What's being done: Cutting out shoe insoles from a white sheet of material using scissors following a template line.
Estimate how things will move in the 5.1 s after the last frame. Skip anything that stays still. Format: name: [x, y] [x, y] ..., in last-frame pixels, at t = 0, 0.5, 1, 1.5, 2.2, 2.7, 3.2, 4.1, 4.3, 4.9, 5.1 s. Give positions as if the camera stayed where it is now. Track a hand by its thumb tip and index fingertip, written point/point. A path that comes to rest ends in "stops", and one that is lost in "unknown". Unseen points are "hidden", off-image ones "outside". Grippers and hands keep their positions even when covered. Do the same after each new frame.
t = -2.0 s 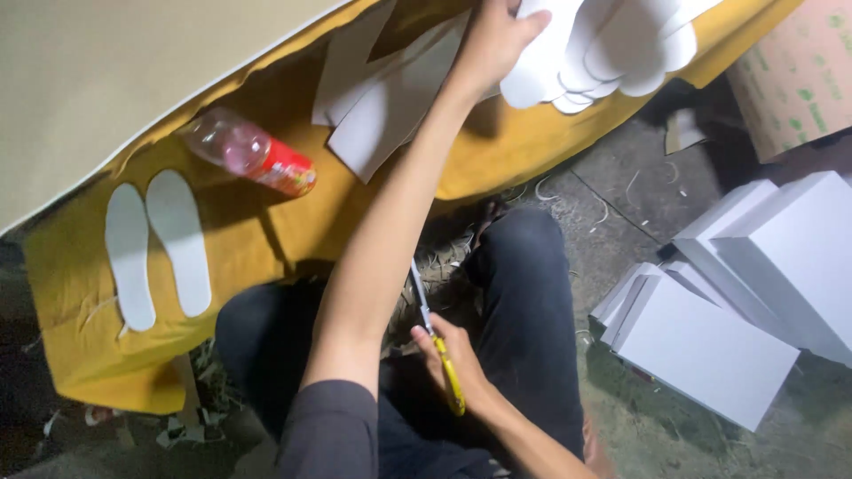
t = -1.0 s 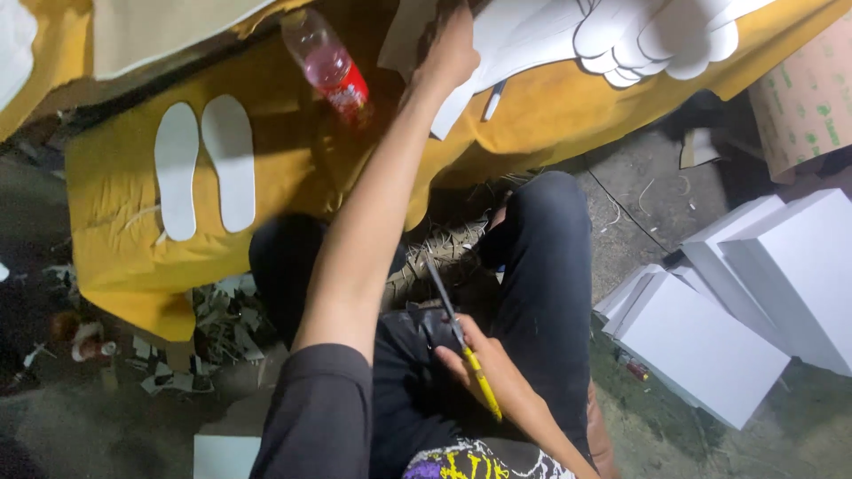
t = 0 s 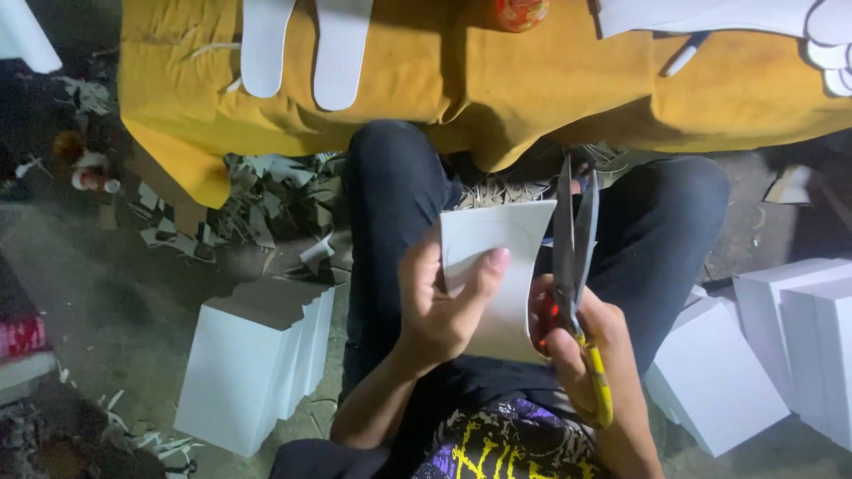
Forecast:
yellow-handled scissors: [578, 313] [556, 330] [570, 334] [581, 335] [584, 335] [595, 331] [603, 316] [580, 329] stops
white sheet with traced insole outline: [498, 277] [492, 269] [499, 272] [516, 282] [512, 292] [495, 307] [488, 304] [451, 302] [458, 306] [437, 319] [430, 296]
left hand: [500, 265]/[481, 227] [503, 260]/[476, 226] [513, 273]/[482, 258] [528, 283]/[534, 266] [526, 285]/[538, 278] [536, 288]/[531, 295] [431, 257]/[423, 258] [531, 268]/[536, 256] [530, 262]/[543, 258] [546, 295]/[555, 273] [538, 277]/[534, 278]
right hand: [551, 337]/[526, 317] [524, 362]/[511, 309] [531, 359]/[546, 335] [543, 370]/[545, 323] [550, 375]/[556, 331] [558, 378]/[564, 304] [569, 348]/[566, 306] [538, 362]/[544, 308] [550, 374]/[549, 317] [554, 381]/[546, 317] [548, 377]/[548, 324]

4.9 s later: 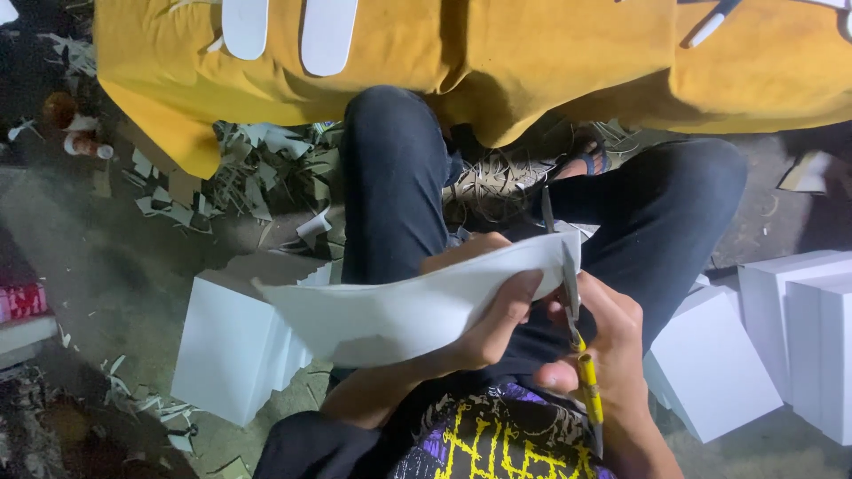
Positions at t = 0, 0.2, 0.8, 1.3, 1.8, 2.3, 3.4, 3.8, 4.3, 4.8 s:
yellow-handled scissors: [575, 326] [576, 328] [579, 329] [588, 328] [586, 327] [588, 325] [526, 331] [542, 341] [545, 347] [552, 344]
white sheet with traced insole outline: [419, 309] [411, 285] [360, 244] [396, 162] [398, 160] [405, 157] [376, 168] [393, 188] [399, 186] [431, 184]
left hand: [537, 287]/[548, 265] [528, 270]/[525, 269] [507, 258]/[508, 275] [519, 282]/[525, 245] [482, 226]/[471, 220] [509, 240]/[498, 232] [450, 237]/[385, 215] [460, 229]/[457, 241] [469, 242]/[403, 206] [499, 263]/[440, 215]
right hand: [540, 378]/[538, 307] [534, 373]/[539, 314] [537, 376]/[547, 311] [546, 376]/[562, 298] [533, 360]/[571, 313] [531, 361]/[578, 307] [516, 389]/[488, 310] [512, 387]/[489, 305] [505, 384]/[511, 321] [513, 386]/[516, 305]

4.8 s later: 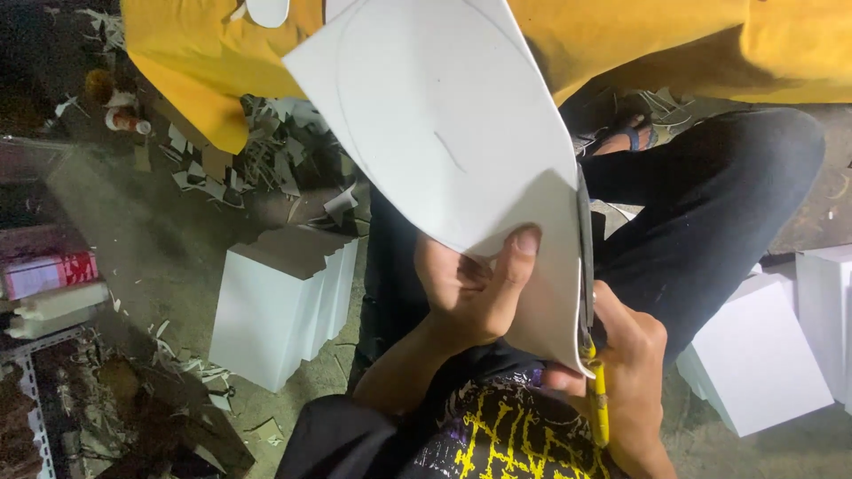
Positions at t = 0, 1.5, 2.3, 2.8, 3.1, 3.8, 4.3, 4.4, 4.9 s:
yellow-handled scissors: [590, 335] [604, 315] [600, 321] [611, 320] [615, 323] [638, 321] [601, 305] [604, 310] [607, 313]
white sheet with traced insole outline: [463, 160] [504, 205] [492, 221] [515, 231] [513, 239] [529, 255] [492, 266] [497, 233] [461, 273]
left hand: [536, 247]/[472, 194] [523, 262]/[519, 246] [519, 240]/[519, 218] [534, 265]/[536, 234] [519, 254]/[533, 231] [470, 244]/[530, 227] [550, 275]/[570, 303] [573, 287]/[593, 301] [568, 282]/[581, 246]
right hand: [546, 379]/[551, 291] [574, 367]/[569, 311] [544, 347]/[578, 326] [554, 348]/[589, 314] [559, 352]/[594, 303] [581, 344]/[610, 318] [552, 335]/[577, 291] [552, 337]/[578, 292] [560, 343]/[569, 289]

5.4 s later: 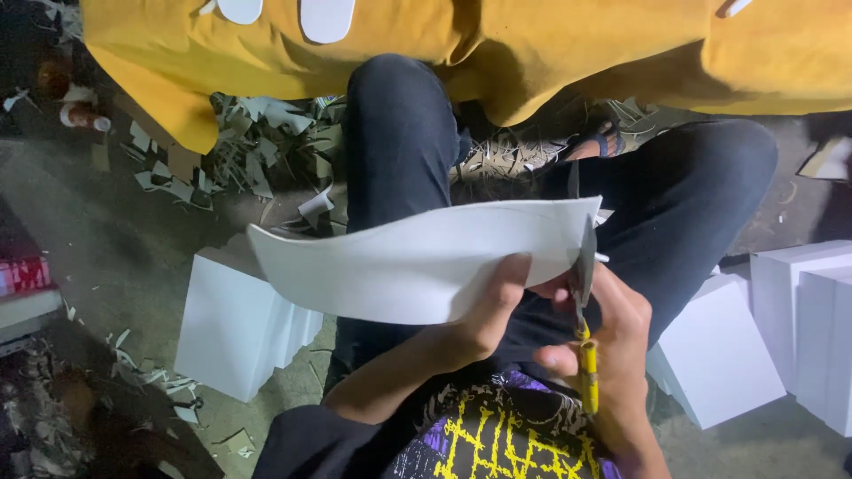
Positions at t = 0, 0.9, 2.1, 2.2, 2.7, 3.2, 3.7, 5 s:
yellow-handled scissors: [582, 313] [574, 322] [569, 329] [572, 327] [585, 332] [589, 333] [593, 326] [580, 295]
white sheet with traced insole outline: [426, 263] [440, 272] [421, 267] [422, 267] [414, 256] [374, 217] [373, 180] [522, 153]
left hand: [527, 282]/[537, 263] [533, 283]/[524, 269] [514, 263]/[505, 255] [516, 274]/[517, 259] [515, 276]/[512, 262] [489, 265]/[508, 254] [516, 281]/[511, 243] [527, 239]/[510, 232]
right hand: [537, 355]/[545, 293] [549, 381]/[537, 314] [528, 355]/[537, 325] [534, 363]/[541, 323] [540, 360]/[558, 329] [545, 368]/[557, 303] [546, 367]/[560, 300] [526, 289]/[539, 291]

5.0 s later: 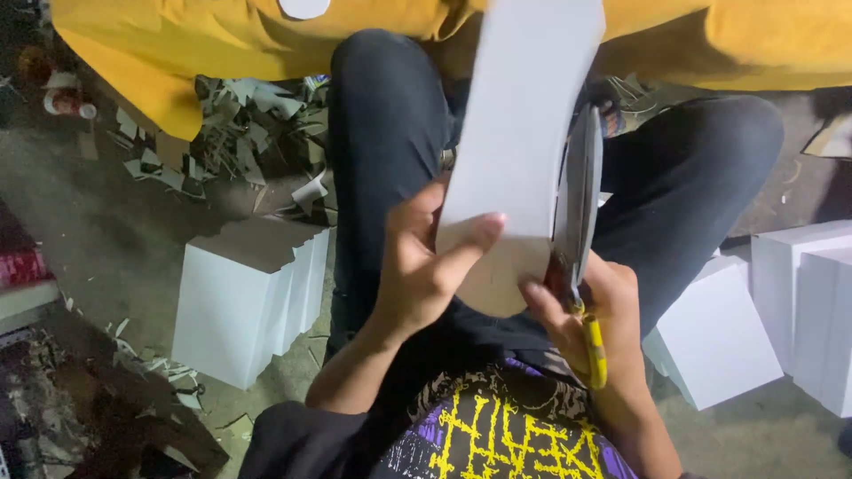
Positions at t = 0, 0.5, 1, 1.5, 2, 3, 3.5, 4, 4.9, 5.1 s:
yellow-handled scissors: [579, 286] [561, 315] [561, 320] [565, 323] [568, 324] [566, 339] [563, 345] [565, 283] [562, 253] [562, 248]
white sheet with traced insole outline: [519, 140] [491, 143] [473, 147] [463, 151] [479, 152] [492, 174] [512, 182] [512, 221] [544, 251] [547, 257]
left hand: [525, 231]/[507, 224] [489, 237]/[466, 229] [479, 233]/[454, 213] [482, 233]/[466, 231] [491, 240]/[461, 219] [490, 248]/[463, 282] [480, 242]/[488, 252] [507, 277]/[497, 300] [550, 224]/[522, 263] [548, 222]/[534, 238]
right hand: [524, 280]/[538, 282] [540, 357]/[518, 310] [530, 358]/[525, 313] [535, 372]/[530, 316] [528, 362]/[532, 313] [527, 388]/[540, 321] [538, 401]/[533, 316] [537, 315]/[527, 313] [545, 311]/[548, 335] [545, 317]/[556, 343]

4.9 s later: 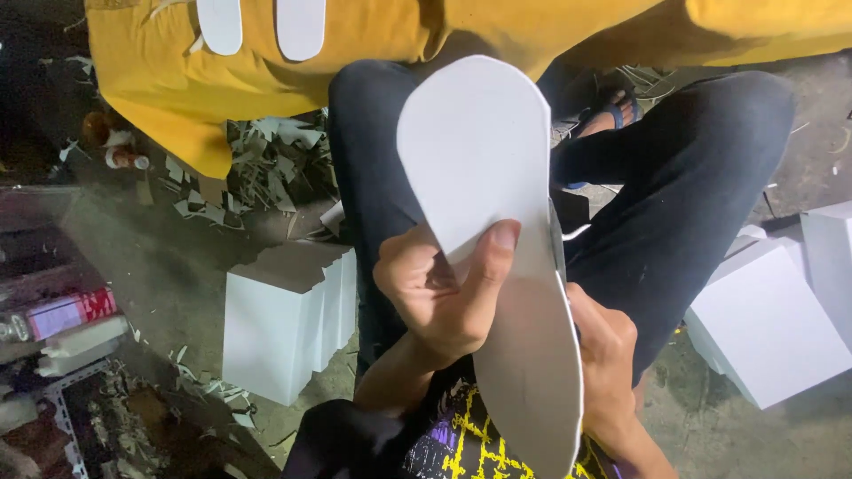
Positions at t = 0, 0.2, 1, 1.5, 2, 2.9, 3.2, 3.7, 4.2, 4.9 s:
yellow-handled scissors: [558, 253] [557, 247] [569, 238] [574, 235] [559, 270] [543, 272] [582, 280] [595, 253] [582, 209] [527, 298]
white sheet with traced insole outline: [503, 253] [506, 258] [527, 269] [637, 109] outside outside hidden hidden hidden hidden
white sheet with traced insole outline: hidden hidden hidden hidden outside outside [519, 62] [374, 153] [463, 239] [457, 221]
left hand: [510, 227]/[493, 265] [509, 225]/[504, 241] [529, 230]/[529, 220] [615, 112]/[584, 80] outside outside [524, 132]/[502, 43] [434, 227]/[334, 154] [445, 310]/[450, 228] [450, 239]/[442, 199]
right hand: [545, 311]/[551, 335] [547, 317]/[560, 343] [547, 307]/[539, 316] [552, 227]/[540, 251] [544, 222]/[556, 232] [515, 282]/[510, 256] [543, 283]/[544, 255] [522, 266]/[525, 245] [530, 244]/[559, 244] [491, 343]/[497, 276]

